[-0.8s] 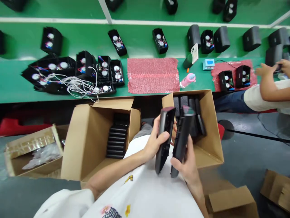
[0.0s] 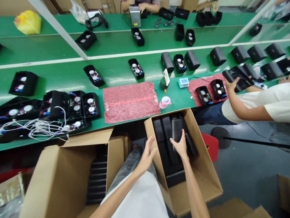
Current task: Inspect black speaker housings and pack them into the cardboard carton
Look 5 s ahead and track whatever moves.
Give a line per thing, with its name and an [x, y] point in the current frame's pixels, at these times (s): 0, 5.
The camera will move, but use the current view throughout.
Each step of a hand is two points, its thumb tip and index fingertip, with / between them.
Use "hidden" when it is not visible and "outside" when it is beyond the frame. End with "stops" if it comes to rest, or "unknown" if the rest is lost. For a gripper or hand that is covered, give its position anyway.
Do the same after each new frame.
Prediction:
left hand: [157, 148]/[154, 136] [64, 141]/[91, 144]
right hand: [171, 138]/[183, 130] [138, 149]/[119, 140]

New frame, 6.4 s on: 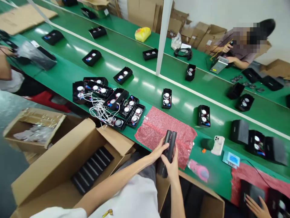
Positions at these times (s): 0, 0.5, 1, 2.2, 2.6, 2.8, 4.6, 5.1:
black speaker housing half: [169, 153] [184, 107] hidden hidden [190, 131] stops
black speaker housing half: hidden hidden [95, 157] [87, 179] [85, 217] outside outside outside
black speaker housing half: hidden hidden [97, 155] [93, 176] [93, 217] outside hidden hidden
left hand: [169, 144]/[168, 136] [138, 157]/[138, 157] [104, 161]/[103, 161] [94, 192]/[89, 179] outside/[99, 182] outside/[114, 190] outside outside
right hand: [163, 153]/[176, 142] [182, 112]/[191, 107] unknown

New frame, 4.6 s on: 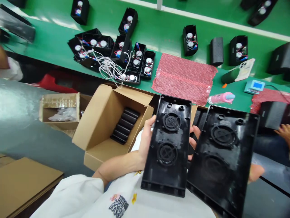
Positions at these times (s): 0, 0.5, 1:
black speaker housing half: [168, 145] [159, 138] [174, 121]
left hand: [157, 112]/[191, 123] [154, 108]/[173, 113] [168, 109]/[176, 106]

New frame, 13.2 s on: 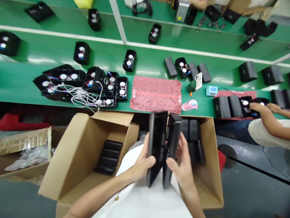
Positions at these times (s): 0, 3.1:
black speaker housing half: [172, 149] [168, 64]
left hand: [151, 155]/[155, 131] [136, 146]/[139, 130]
right hand: [164, 151]/[176, 129] [131, 152]/[144, 123]

